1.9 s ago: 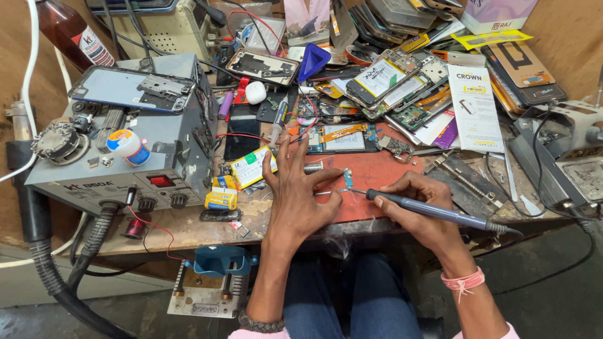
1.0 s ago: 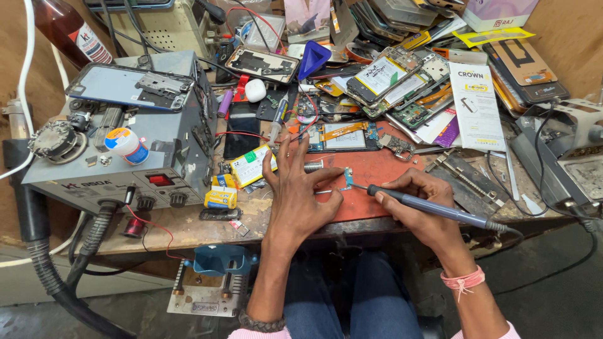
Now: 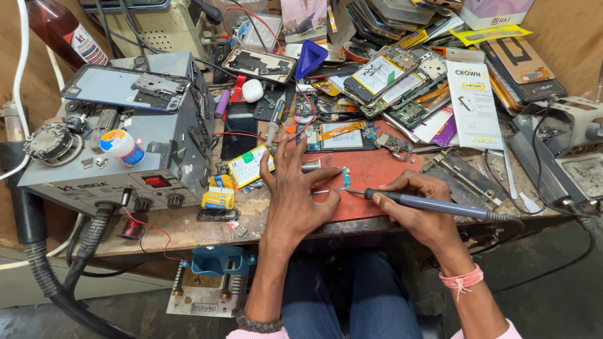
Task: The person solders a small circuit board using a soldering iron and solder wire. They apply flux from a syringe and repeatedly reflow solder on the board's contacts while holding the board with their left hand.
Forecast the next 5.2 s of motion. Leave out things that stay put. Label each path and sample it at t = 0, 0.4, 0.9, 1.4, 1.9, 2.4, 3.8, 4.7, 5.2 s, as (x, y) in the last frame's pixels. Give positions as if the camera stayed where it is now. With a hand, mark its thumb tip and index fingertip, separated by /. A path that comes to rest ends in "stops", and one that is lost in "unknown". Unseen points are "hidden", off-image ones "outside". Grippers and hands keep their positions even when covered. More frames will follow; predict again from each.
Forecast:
small white spool of solder wire: (311, 166) (311, 166) (311, 166) (311, 166) (311, 166) (311, 166) (323, 162) (323, 162) (338, 171)
small blue circuit board: (346, 180) (346, 180) (345, 180) (346, 179) (346, 180) (346, 180) (348, 180) (356, 177) (357, 184)
left hand: (334, 193)/(338, 172) (334, 193)/(337, 173) (334, 193)/(337, 172) (334, 193)/(337, 172) (334, 193)/(337, 173) (334, 193)/(337, 172) (324, 165)/(313, 155) (325, 165)/(316, 154) (340, 176)/(328, 162)
right hand: (376, 197)/(382, 195) (379, 196)/(384, 193) (377, 197)/(382, 194) (377, 197)/(383, 193) (376, 198)/(381, 194) (379, 196)/(383, 192) (384, 178)/(379, 165) (377, 176)/(379, 150) (376, 177)/(380, 149)

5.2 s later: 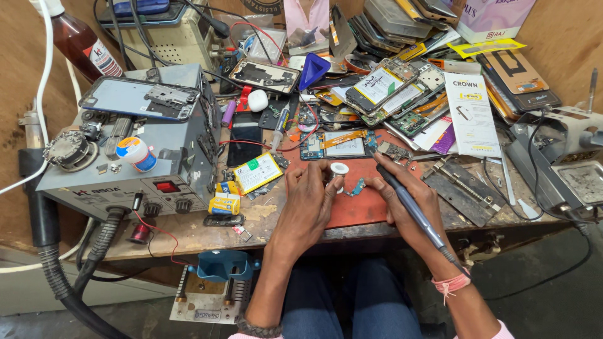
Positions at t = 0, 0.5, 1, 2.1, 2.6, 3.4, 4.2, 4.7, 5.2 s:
blue-grey soldering iron: (413, 207) (413, 207) (408, 209) (402, 212) (397, 218) (397, 218) (427, 203) (428, 198) (434, 201)
small white spool of solder wire: (338, 176) (328, 170) (337, 179) (342, 184) (343, 190) (345, 193) (330, 176) stops
left hand: (340, 181)/(329, 167) (327, 174)/(333, 162) (330, 182)/(344, 172) (343, 197)/(344, 178) (344, 200)/(341, 178) (348, 207)/(345, 181) (334, 190)/(330, 171) (335, 184)/(328, 171) (334, 185)/(330, 168)
right hand: (375, 181)/(378, 155) (370, 187)/(374, 164) (370, 192)/(371, 180) (373, 189)/(376, 180) (363, 201)/(366, 190) (366, 202)/(367, 188) (391, 184)/(390, 171) (392, 182)/(389, 170) (392, 189)/(391, 190)

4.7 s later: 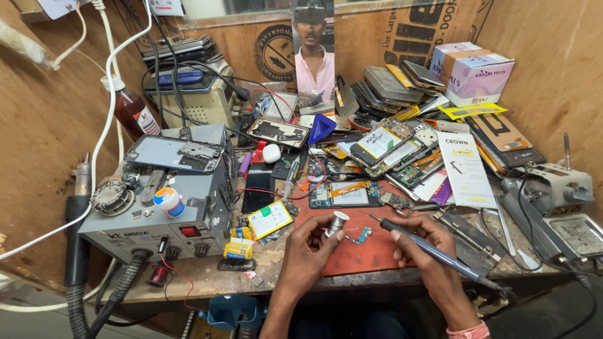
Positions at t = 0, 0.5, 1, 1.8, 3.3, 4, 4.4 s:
right hand: (395, 233)/(393, 222) (396, 240)/(396, 242) (392, 244)/(392, 243) (388, 240)/(387, 235) (388, 242)/(387, 237) stops

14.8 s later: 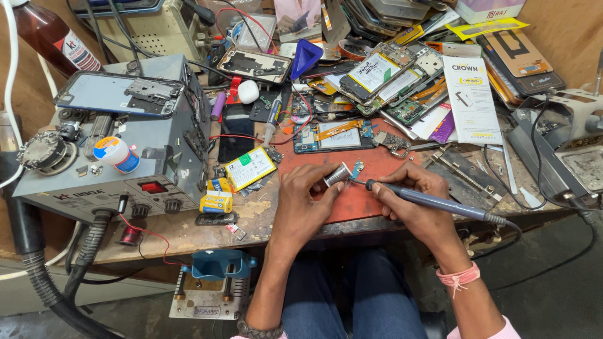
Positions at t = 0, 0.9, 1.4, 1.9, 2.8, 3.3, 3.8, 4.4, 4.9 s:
blue-grey soldering iron: (426, 200) (427, 199) (431, 197) (431, 197) (431, 198) (436, 198) (434, 193) (440, 192) (429, 194)
small white spool of solder wire: (336, 175) (337, 174) (331, 170) (330, 169) (329, 169) (322, 164) (318, 162) (328, 164) (326, 169)
left hand: (341, 187)/(338, 166) (341, 186)/(338, 165) (338, 180)/(331, 160) (337, 178)/(331, 159) (337, 178)/(331, 159) (329, 173)/(322, 156) (328, 168)/(316, 155) (334, 172)/(325, 156) (333, 173)/(323, 160)
right hand: (376, 187)/(382, 186) (377, 187)/(382, 187) (380, 183)/(386, 184) (381, 184)/(385, 183) (379, 184)/(384, 183) (393, 172)/(396, 161) (392, 172)/(392, 162) (402, 159)/(393, 154) (393, 166)/(385, 158)

